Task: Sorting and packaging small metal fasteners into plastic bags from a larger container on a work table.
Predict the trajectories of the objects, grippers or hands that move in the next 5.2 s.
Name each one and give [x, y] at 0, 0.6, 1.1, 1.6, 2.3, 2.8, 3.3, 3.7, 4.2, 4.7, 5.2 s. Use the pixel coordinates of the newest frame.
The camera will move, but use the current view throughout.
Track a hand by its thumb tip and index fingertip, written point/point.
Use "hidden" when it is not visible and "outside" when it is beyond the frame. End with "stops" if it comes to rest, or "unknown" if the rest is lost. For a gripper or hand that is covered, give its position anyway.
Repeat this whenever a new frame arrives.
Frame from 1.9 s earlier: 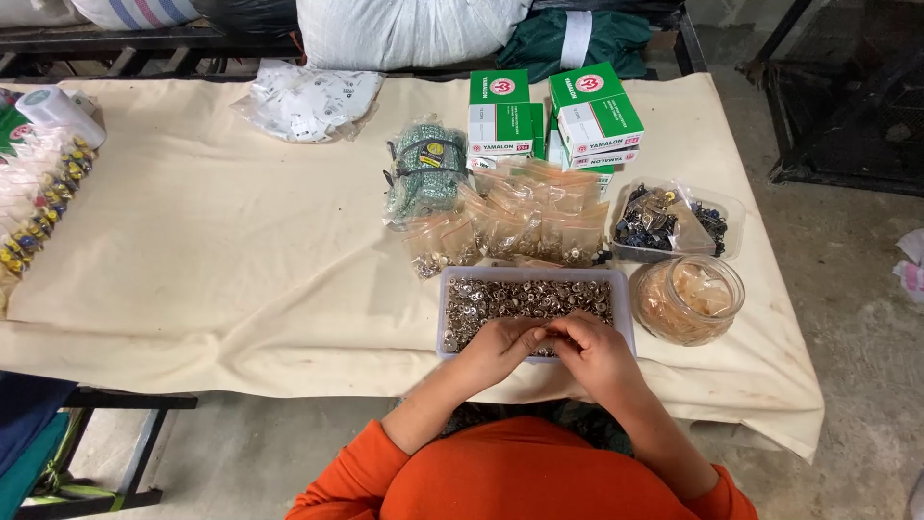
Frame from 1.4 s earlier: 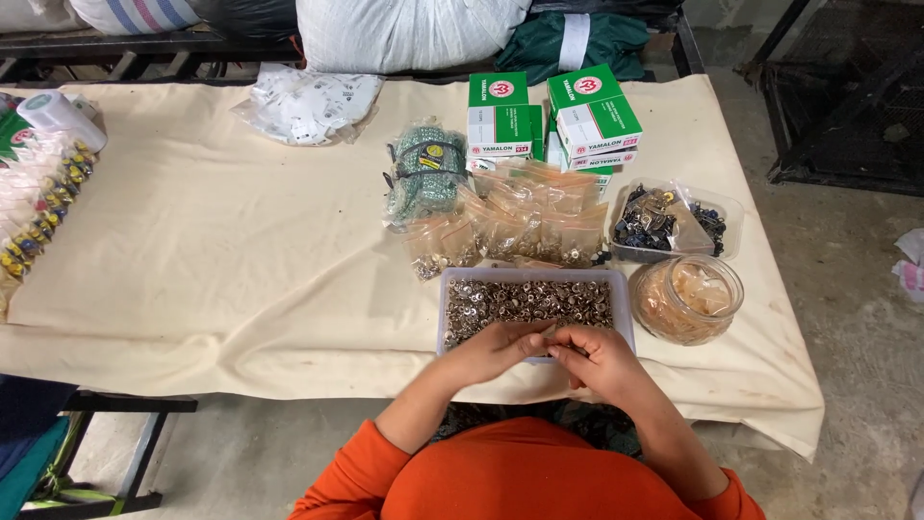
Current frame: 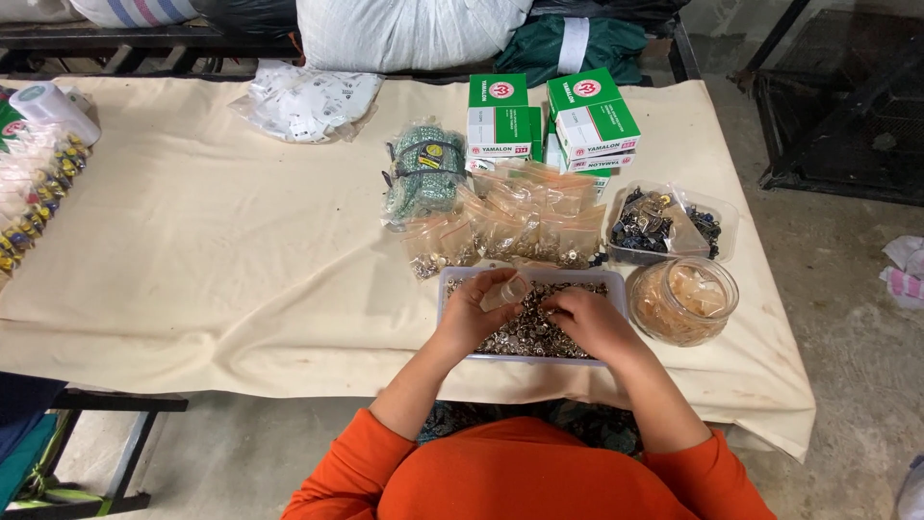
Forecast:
small clear zip bag: [505, 293] [522, 310] [522, 309] [524, 309] [516, 304] [522, 309] [523, 311] [523, 313] [522, 303] [525, 306] [525, 311]
left hand: [523, 311]/[513, 275] [542, 328]/[540, 296] [544, 329]/[541, 299] [544, 330]/[540, 299] [535, 324]/[529, 293] [545, 329]/[541, 299] [540, 329]/[539, 301] [543, 330]/[542, 300] [537, 323]/[532, 295] [538, 326]/[534, 297] [541, 328]/[539, 299]
right hand: [551, 315]/[544, 309] [549, 302]/[540, 299] [546, 300]/[539, 294] [548, 299]/[537, 293] [565, 316]/[559, 305] [552, 308]/[546, 295] [552, 307]/[545, 298] [548, 307]/[545, 296] [552, 344]/[545, 312] [561, 313]/[557, 306] [546, 305]/[543, 300]

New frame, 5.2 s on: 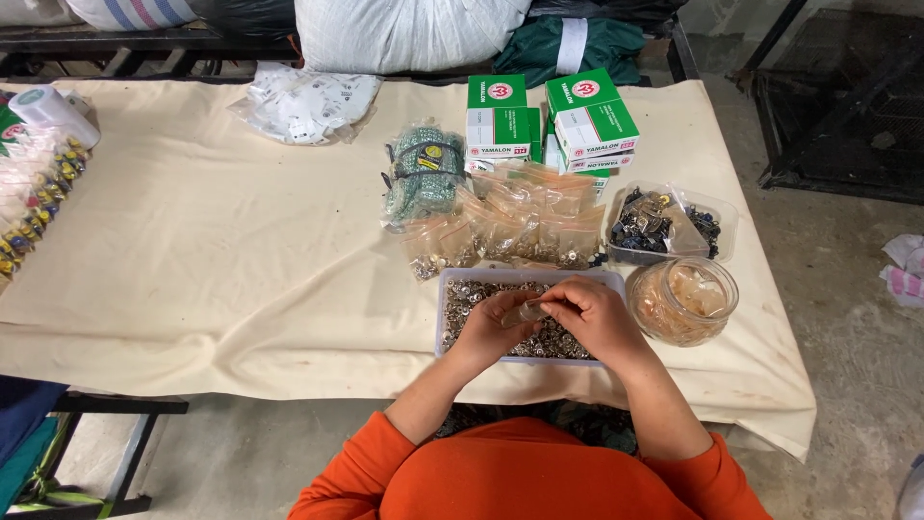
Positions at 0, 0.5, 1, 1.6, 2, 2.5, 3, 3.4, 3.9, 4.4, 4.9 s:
right hand: [545, 306]/[542, 301] [541, 313]/[534, 311] [555, 350]/[552, 318] [566, 300]/[563, 293] [556, 302]/[549, 295] [555, 351]/[552, 323] [566, 316]/[560, 308] [552, 310]/[549, 298] [544, 314]/[536, 308] [556, 348]/[552, 323] [562, 298]/[560, 288]

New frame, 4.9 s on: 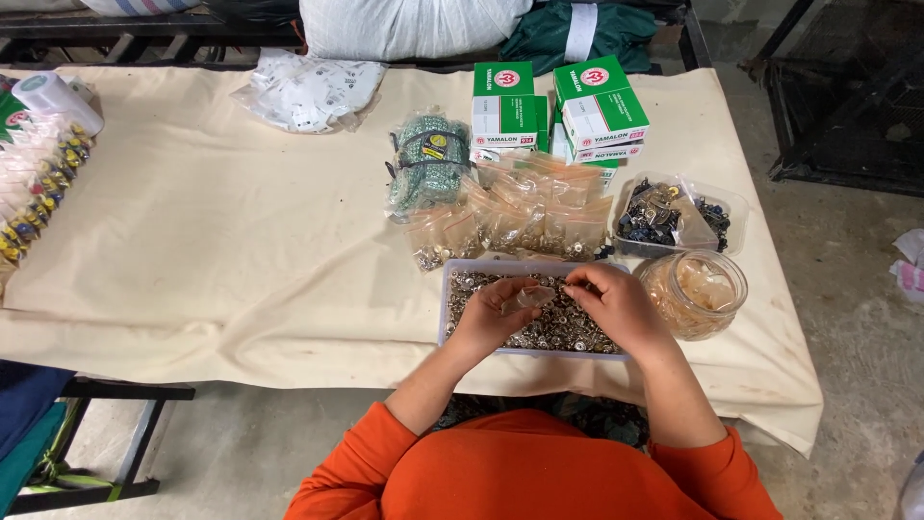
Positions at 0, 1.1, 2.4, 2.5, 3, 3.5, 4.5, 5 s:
small clear zip bag: [531, 298] [533, 293] [527, 282] [528, 279] [525, 265] [537, 282] [551, 284] [525, 298]
left hand: [541, 318]/[537, 292] [547, 314]/[543, 286] [547, 289]/[541, 260] [546, 292]/[539, 260] [530, 282]/[522, 249] [553, 297]/[542, 282] [556, 318]/[564, 302] [535, 303]/[550, 295]
right hand: [568, 291]/[566, 281] [556, 285]/[548, 274] [545, 275]/[535, 268] [552, 272]/[541, 264] [557, 322]/[552, 319] [554, 279]/[551, 267] [569, 277]/[568, 258] [571, 331]/[566, 303]

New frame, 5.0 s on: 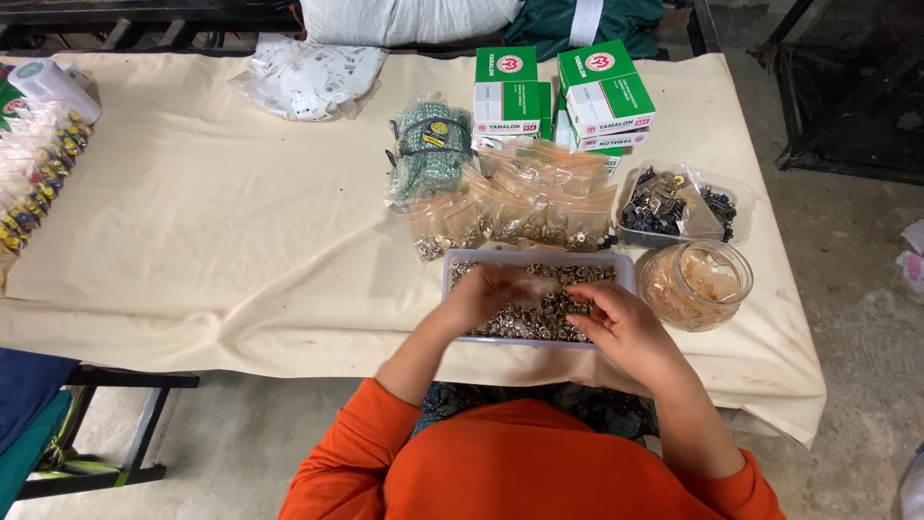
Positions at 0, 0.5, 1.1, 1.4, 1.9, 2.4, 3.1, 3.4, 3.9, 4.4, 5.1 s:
small clear zip bag: [528, 287] [477, 223] stops
small clear zip bag: [699, 211] [699, 211] [699, 211] [699, 211] [699, 207] [699, 204] [630, 223] [568, 263] [547, 277] [577, 279] [545, 284]
left hand: [538, 292]/[554, 285] [492, 231]/[495, 225] [481, 222]/[492, 210] [476, 225]/[480, 195] [478, 232]/[477, 199] [506, 261]/[512, 230] [555, 281]/[554, 240] [550, 273]/[549, 274] [547, 268]/[548, 272] [550, 289]/[555, 297] [548, 272]/[549, 267]
right hand: [575, 321]/[570, 293] [628, 334]/[618, 313] [552, 256]/[549, 253] [550, 229]/[550, 231] [662, 198]/[680, 174] [678, 220]/[700, 213] [641, 221]/[640, 220] [578, 272]/[590, 245] [565, 281]/[560, 276] [615, 251]/[599, 261] [601, 271]/[594, 261]

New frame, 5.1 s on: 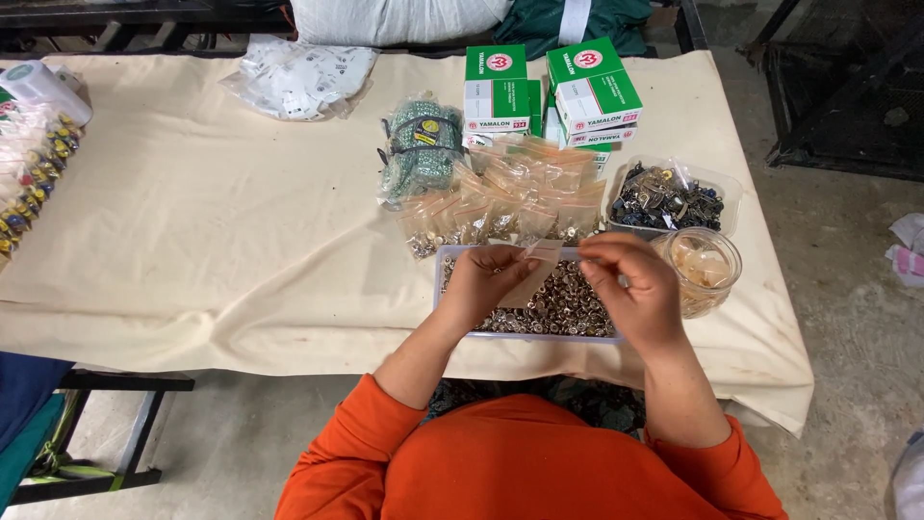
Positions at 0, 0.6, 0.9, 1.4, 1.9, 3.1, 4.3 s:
small clear zip bag: [530, 274] [537, 300] [505, 341] [503, 333] [497, 257] [521, 277] [523, 276]
left hand: [535, 264]/[537, 260] [532, 301]/[548, 289] [530, 335]/[547, 318] [519, 329]/[532, 312] [505, 275]/[500, 232] [537, 292]/[532, 258] [529, 291]/[528, 259]
right hand: [585, 262]/[579, 252] [543, 314]/[531, 308] [534, 332]/[518, 329] [541, 314]/[524, 311] [523, 305]/[512, 278] [537, 270]/[532, 261] [553, 272]/[553, 261]

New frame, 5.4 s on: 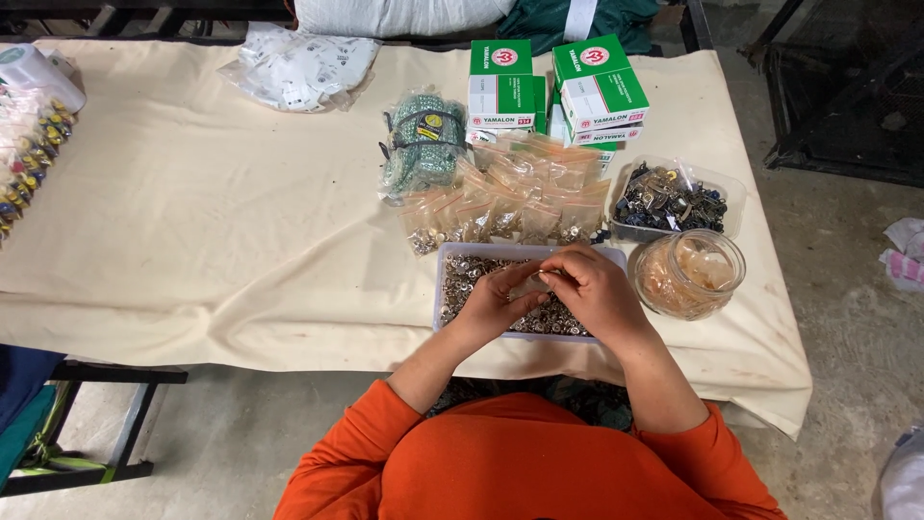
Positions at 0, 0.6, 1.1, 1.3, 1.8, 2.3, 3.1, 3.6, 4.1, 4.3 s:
right hand: [546, 274]/[545, 268] [559, 298]/[566, 265] [563, 287]/[555, 283] [565, 283]/[556, 274] [565, 274]/[559, 264] [542, 273]/[538, 266] [554, 295]/[548, 285] [562, 280]/[552, 279] [561, 277]/[554, 269] [555, 280]/[546, 276]

